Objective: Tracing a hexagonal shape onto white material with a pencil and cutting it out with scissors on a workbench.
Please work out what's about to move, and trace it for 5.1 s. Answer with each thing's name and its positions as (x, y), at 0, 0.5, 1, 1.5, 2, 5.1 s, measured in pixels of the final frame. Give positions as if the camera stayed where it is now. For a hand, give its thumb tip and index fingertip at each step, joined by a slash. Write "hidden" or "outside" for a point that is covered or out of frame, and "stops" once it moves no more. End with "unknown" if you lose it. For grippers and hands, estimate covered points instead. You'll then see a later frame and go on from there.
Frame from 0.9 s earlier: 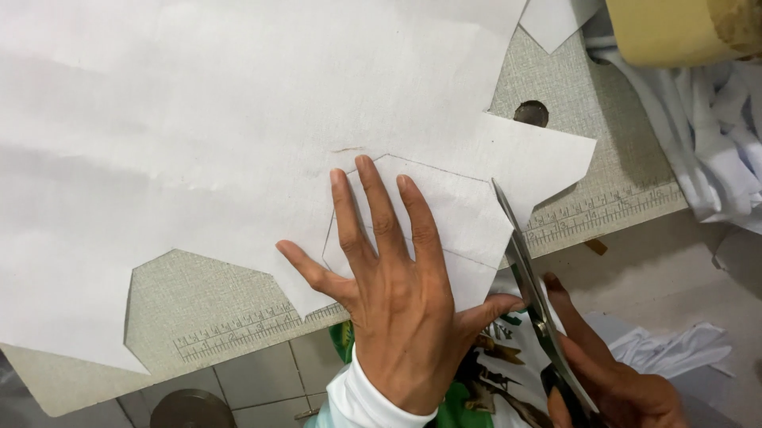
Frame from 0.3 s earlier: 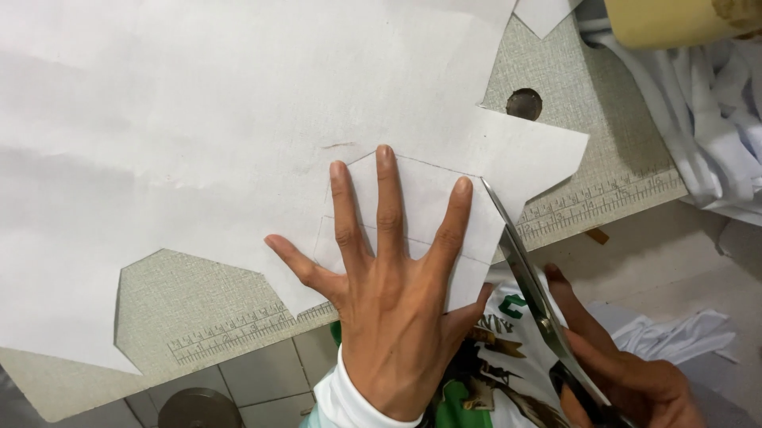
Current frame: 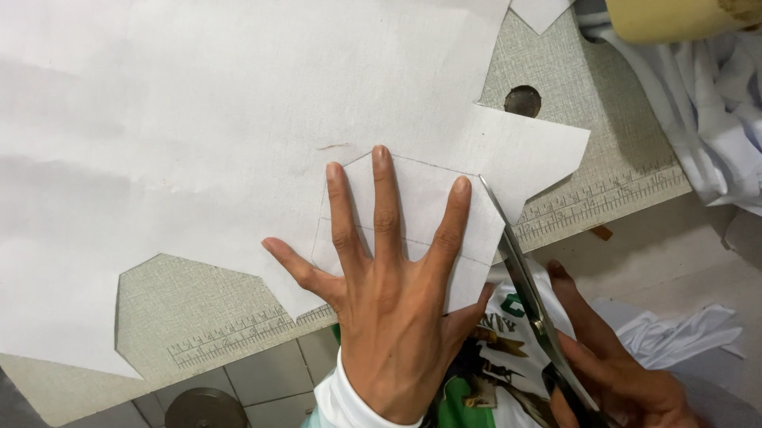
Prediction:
large metal scissors with black handles: (537, 319) (538, 320) (537, 321) (548, 338) (586, 337) hidden
large white sheet: (245, 131) (245, 131) (245, 131) (269, 134) (261, 148) (247, 163)
white hexagonal piece: (406, 241) (408, 242) (407, 242) (384, 266) (354, 283) (340, 281)
left hand: (487, 299)/(466, 180) (481, 314)/(466, 179) (479, 313)/(468, 179) (445, 357)/(448, 232) (403, 330)/(411, 283) (376, 341)/(397, 313)
right hand: (584, 414)/(553, 335) (591, 413)/(559, 330) (575, 378)/(558, 281) (609, 314)/(543, 276) (740, 420)/(671, 335) unknown

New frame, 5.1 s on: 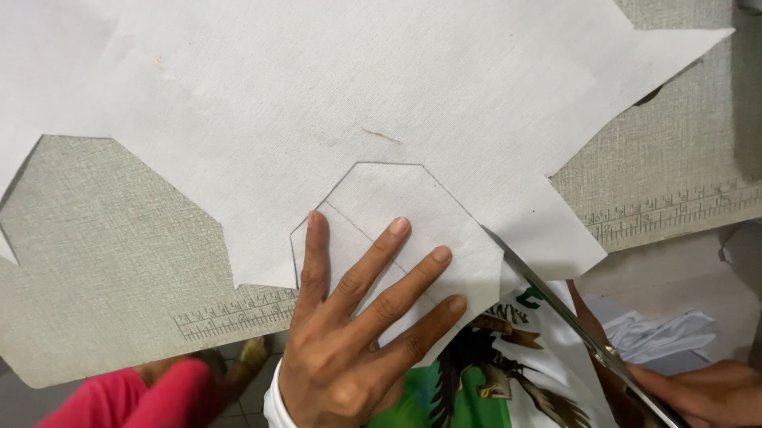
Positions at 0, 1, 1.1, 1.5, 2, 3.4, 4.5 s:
large metal scissors with black handles: hidden (589, 330) (592, 332) (591, 332) (581, 323) (577, 314) (573, 306)
left hand: (438, 333)/(462, 303) (455, 331)/(465, 308) (460, 331)/(467, 305) (455, 333)/(469, 305) (462, 336)/(468, 308) (449, 337)/(473, 309) (455, 346)/(473, 317)

